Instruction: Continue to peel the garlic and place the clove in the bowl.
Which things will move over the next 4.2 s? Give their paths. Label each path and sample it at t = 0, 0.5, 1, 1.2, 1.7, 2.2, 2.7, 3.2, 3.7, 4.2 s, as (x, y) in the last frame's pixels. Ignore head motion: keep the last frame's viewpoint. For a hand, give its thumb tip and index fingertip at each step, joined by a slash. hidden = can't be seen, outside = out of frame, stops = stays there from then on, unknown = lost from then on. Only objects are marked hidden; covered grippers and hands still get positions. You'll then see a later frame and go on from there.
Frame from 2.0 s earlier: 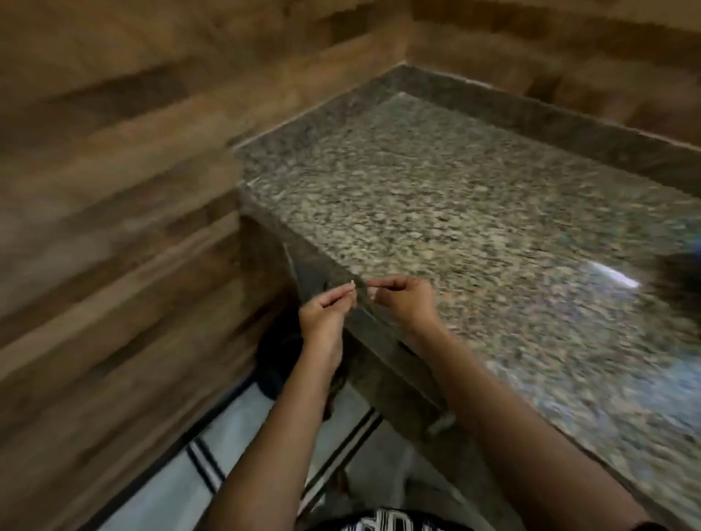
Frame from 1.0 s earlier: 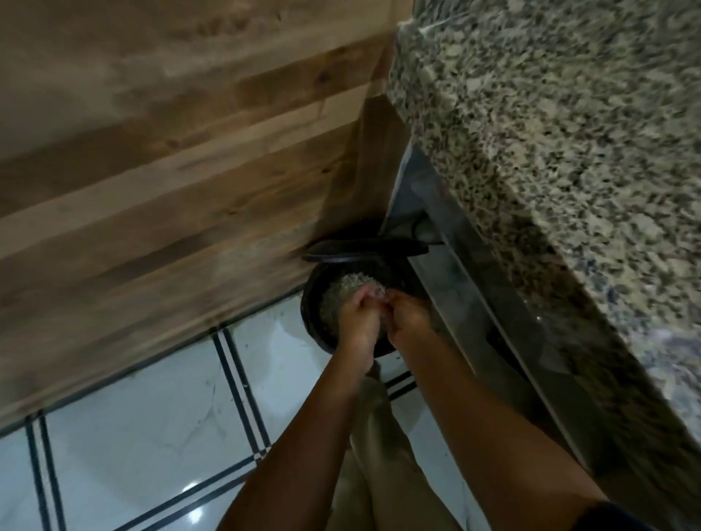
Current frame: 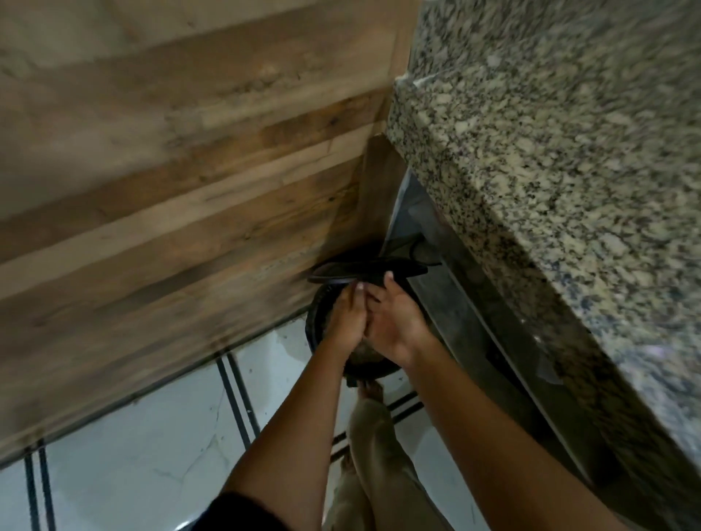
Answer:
left hand: (360, 281)/(355, 283) (550, 241)/(543, 221) outside unknown
right hand: (382, 275)/(355, 283) (689, 250)/(653, 229) outside unknown

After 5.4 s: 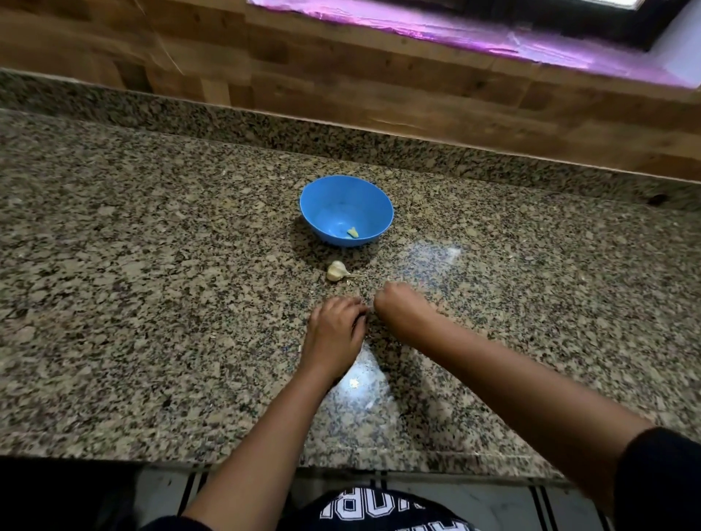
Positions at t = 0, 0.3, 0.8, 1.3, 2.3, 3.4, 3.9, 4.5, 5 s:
garlic skin scraps: hidden (392, 310) (393, 303) (388, 297) (402, 299) (398, 294) (403, 295) (404, 297) (397, 285)
left hand: (363, 312)/(365, 300) (371, 307)/(373, 300) (390, 300)/(386, 302) (387, 295)/(393, 301) (397, 297)/(395, 295) (388, 289)/(386, 286) (401, 292)/(397, 283) (377, 293)/(379, 290) (358, 314)/(365, 304)
right hand: (380, 303)/(380, 301) (394, 310)/(391, 314) (392, 300)/(392, 305) (394, 297)/(392, 295) (404, 298)/(397, 304) (406, 295)/(396, 295) (403, 296)/(394, 295) (407, 299)/(402, 298) (405, 286)/(399, 283)

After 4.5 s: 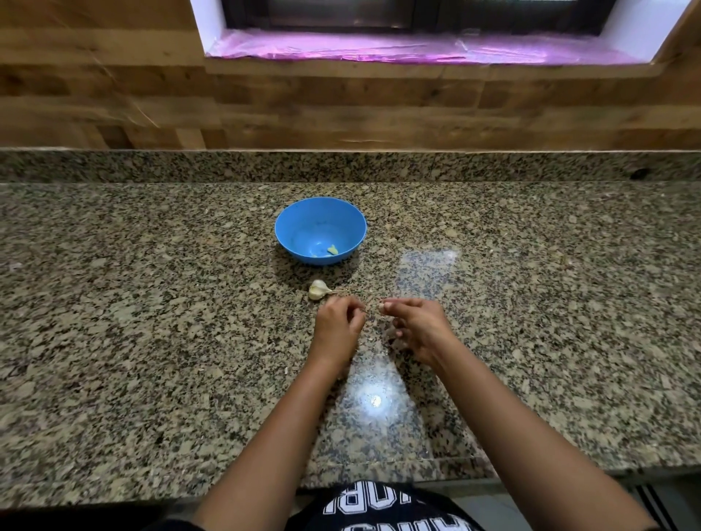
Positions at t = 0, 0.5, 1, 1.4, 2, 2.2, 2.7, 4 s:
garlic skin scraps: (383, 307) (379, 295) hidden hidden hidden (355, 360) (391, 338) (334, 336)
left hand: (357, 306)/(360, 302) (341, 329)/(348, 318) (334, 324)/(328, 305) (303, 341)/(302, 321) (310, 363)/(303, 338) (353, 392)/(317, 347) (367, 377)/(371, 361) (314, 347)/(315, 336)
right hand: (386, 307)/(382, 307) (387, 295)/(380, 293) (345, 355)/(365, 311) (342, 364)/(341, 324) (346, 379)/(331, 369) (360, 362)/(351, 358) (390, 338)/(401, 326) (334, 338)/(347, 324)

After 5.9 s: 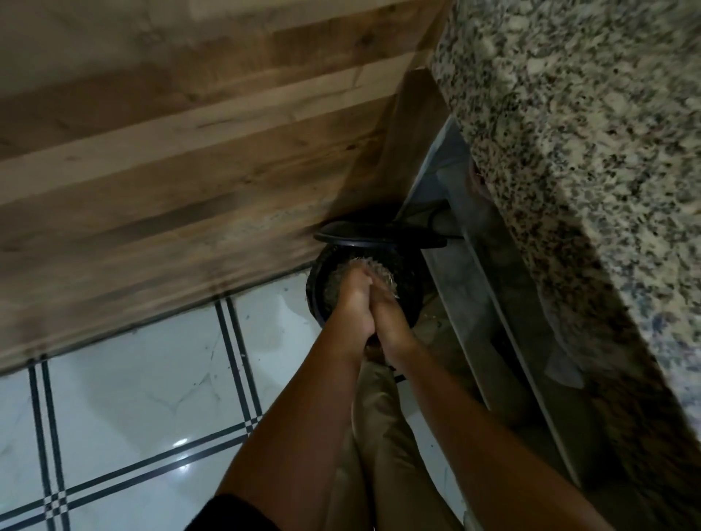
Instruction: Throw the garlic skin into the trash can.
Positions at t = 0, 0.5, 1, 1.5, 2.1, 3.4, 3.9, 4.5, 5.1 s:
right hand: (373, 282)/(360, 280) (420, 256)/(396, 238) unknown

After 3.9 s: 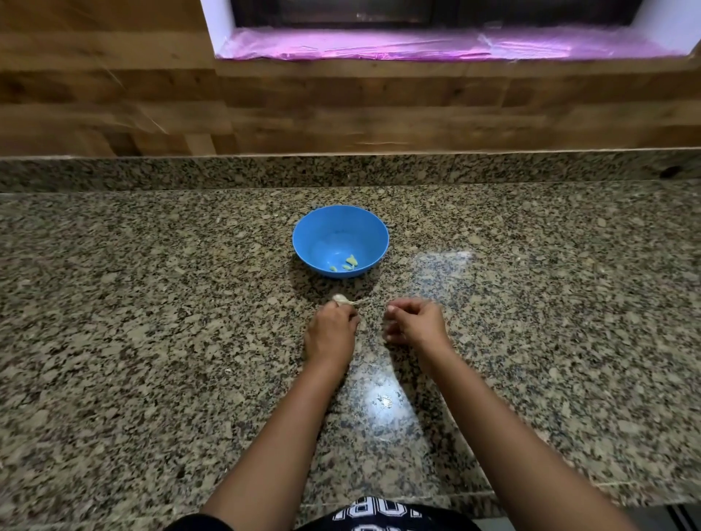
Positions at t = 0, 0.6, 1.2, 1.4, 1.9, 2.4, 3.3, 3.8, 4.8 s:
garlic bulb: (341, 300) (341, 300) (344, 308) (354, 307) (355, 310) (352, 332) (329, 313) stops
garlic clove: hidden hidden hidden hidden hidden hidden (366, 326) (382, 349) (377, 339)
left hand: (356, 309)/(352, 305) (330, 317)/(332, 310) (318, 318)/(321, 308) (328, 320)/(329, 309) (346, 322)/(349, 310) (354, 334)/(353, 320) (335, 320)/(326, 310) (360, 350)/(345, 320) (367, 336)/(373, 337)
right hand: (390, 310)/(386, 309) (373, 311)/(369, 308) (337, 315)/(346, 297) (334, 317)/(346, 295) (351, 318)/(352, 309) (355, 332)/(350, 323) (362, 325)/(362, 321) (382, 346)/(382, 346) (380, 343)/(376, 339)

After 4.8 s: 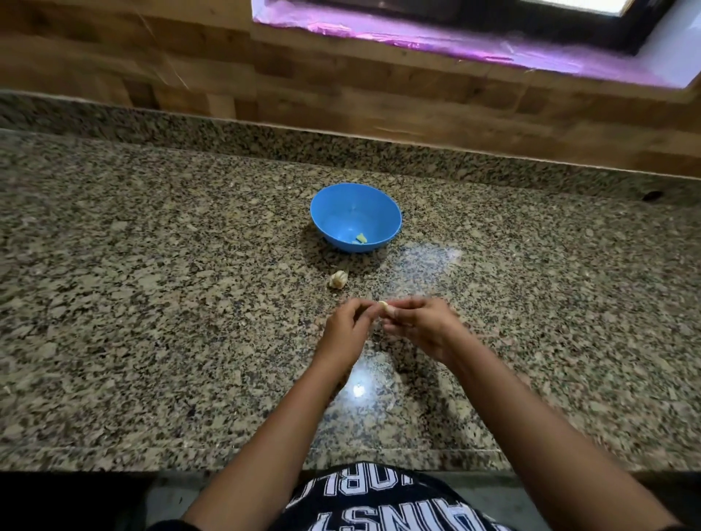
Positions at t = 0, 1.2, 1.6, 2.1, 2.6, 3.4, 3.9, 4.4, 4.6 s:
garlic clove: (386, 309) (380, 278) stops
left hand: (376, 304)/(381, 307) (373, 265)/(375, 278) (370, 267)/(370, 281) (362, 281)/(369, 278) (372, 277)/(374, 272) (370, 276)/(372, 272) (370, 277)/(374, 274) stops
right hand: (388, 312)/(384, 309) (376, 274)/(372, 288) (375, 278)/(369, 287) (377, 281)/(379, 278) (368, 281)/(375, 279) (371, 279)/(373, 281) (372, 277)/(374, 281) (377, 282)/(374, 280) (376, 283)/(374, 279)

